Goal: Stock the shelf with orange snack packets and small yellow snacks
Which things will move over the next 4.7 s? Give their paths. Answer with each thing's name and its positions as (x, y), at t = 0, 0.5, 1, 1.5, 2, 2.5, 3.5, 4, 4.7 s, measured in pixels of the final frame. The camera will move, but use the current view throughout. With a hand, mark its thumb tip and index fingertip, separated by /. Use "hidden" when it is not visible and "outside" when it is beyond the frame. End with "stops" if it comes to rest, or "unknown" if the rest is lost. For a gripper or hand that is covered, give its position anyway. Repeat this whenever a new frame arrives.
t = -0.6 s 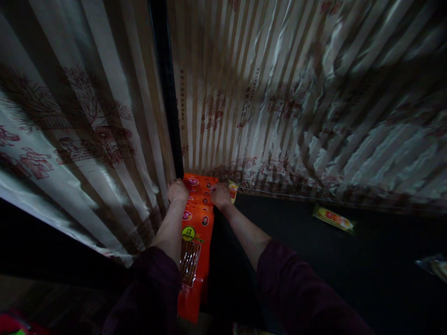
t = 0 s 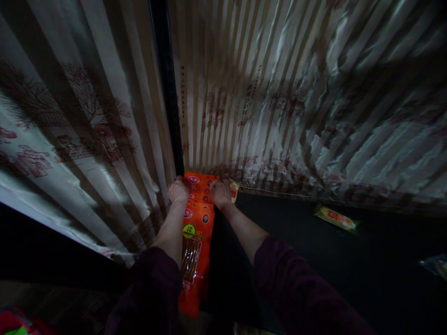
left hand: (183, 184)/(185, 182) (186, 189)/(187, 187) (183, 188)/(186, 186) (190, 194)/(196, 192) (189, 193)/(192, 191) (194, 198)/(195, 195) (191, 202)/(191, 195) (187, 201)/(188, 193) (189, 199)/(187, 188)
right hand: (213, 188)/(211, 187) (212, 190)/(209, 193) (212, 191)/(210, 194) (212, 191)/(211, 194) (211, 189)/(209, 190) (210, 198)/(208, 202) (209, 198)/(208, 203) (211, 195)/(213, 191) (214, 198)/(212, 192)

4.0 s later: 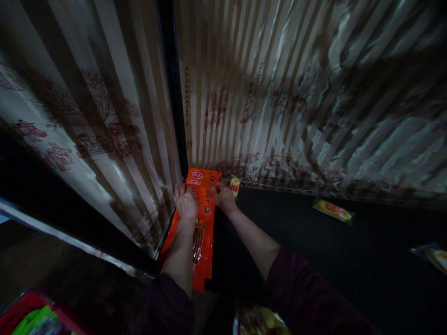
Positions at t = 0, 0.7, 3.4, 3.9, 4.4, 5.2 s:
left hand: (191, 194)/(193, 187) (193, 193)/(191, 183) (186, 195)/(187, 192) (183, 197)/(185, 193) (180, 196)/(184, 191) (187, 234)/(180, 220)

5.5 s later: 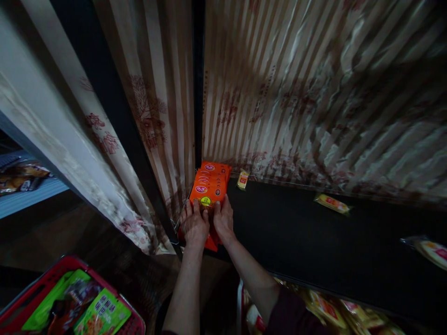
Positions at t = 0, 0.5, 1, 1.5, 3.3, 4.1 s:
left hand: (203, 211)/(195, 201) (204, 213)/(197, 204) (210, 213)/(207, 204) stops
right hand: (219, 201)/(224, 196) (222, 201)/(225, 195) (225, 194)/(227, 190) (223, 190)/(224, 186) (227, 176)/(228, 173) (237, 192)/(235, 187)

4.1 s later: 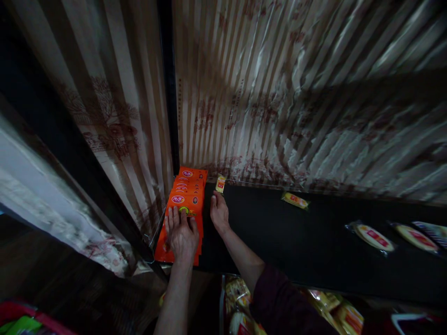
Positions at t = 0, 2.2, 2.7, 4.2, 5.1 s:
small yellow snack with red label: (221, 184) (212, 181) (213, 181) (215, 191) (215, 191)
left hand: (189, 219)/(184, 211) (214, 186)/(215, 185) (215, 186)/(216, 184) outside outside
right hand: (213, 197)/(212, 192) (215, 187)/(214, 181) (217, 187)/(215, 181) outside/(256, 320) outside

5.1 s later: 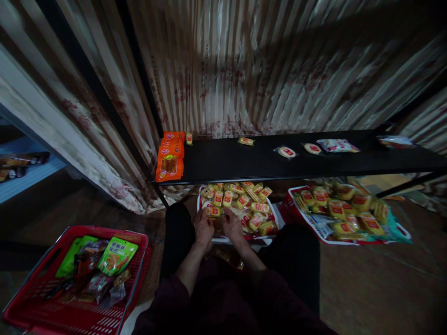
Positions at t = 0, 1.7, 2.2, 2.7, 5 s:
stack of small yellow snacks: (213, 212) (215, 203) (215, 202) (217, 198) (215, 202)
left hand: (208, 221)/(207, 208) (210, 204)/(206, 192) (209, 202)/(208, 197) (214, 204)/(214, 195) (212, 201)/(213, 202)
right hand: (225, 217)/(222, 209) (219, 209)/(219, 203) (220, 208)/(219, 200) (221, 207)/(221, 198) (220, 208)/(216, 200)

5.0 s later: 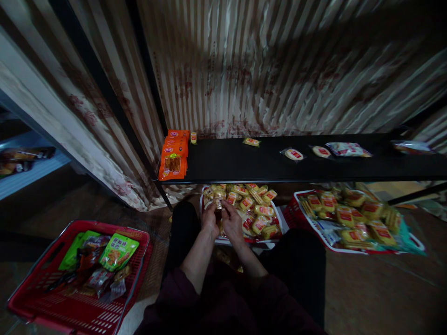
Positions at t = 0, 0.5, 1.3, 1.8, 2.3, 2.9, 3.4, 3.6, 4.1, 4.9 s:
stack of small yellow snacks: (219, 203) (220, 199) (220, 199) (219, 197) (212, 184) (204, 171) (199, 163) (198, 160) (198, 153) (195, 144)
right hand: (223, 210)/(220, 201) (223, 207)/(222, 201) (224, 206)/(224, 200) (222, 203)/(222, 197) (215, 190)/(215, 185) (207, 177)/(208, 171) (203, 169)/(203, 164) (201, 166)/(202, 161) (200, 160)/(201, 154) (198, 149)/(200, 144)

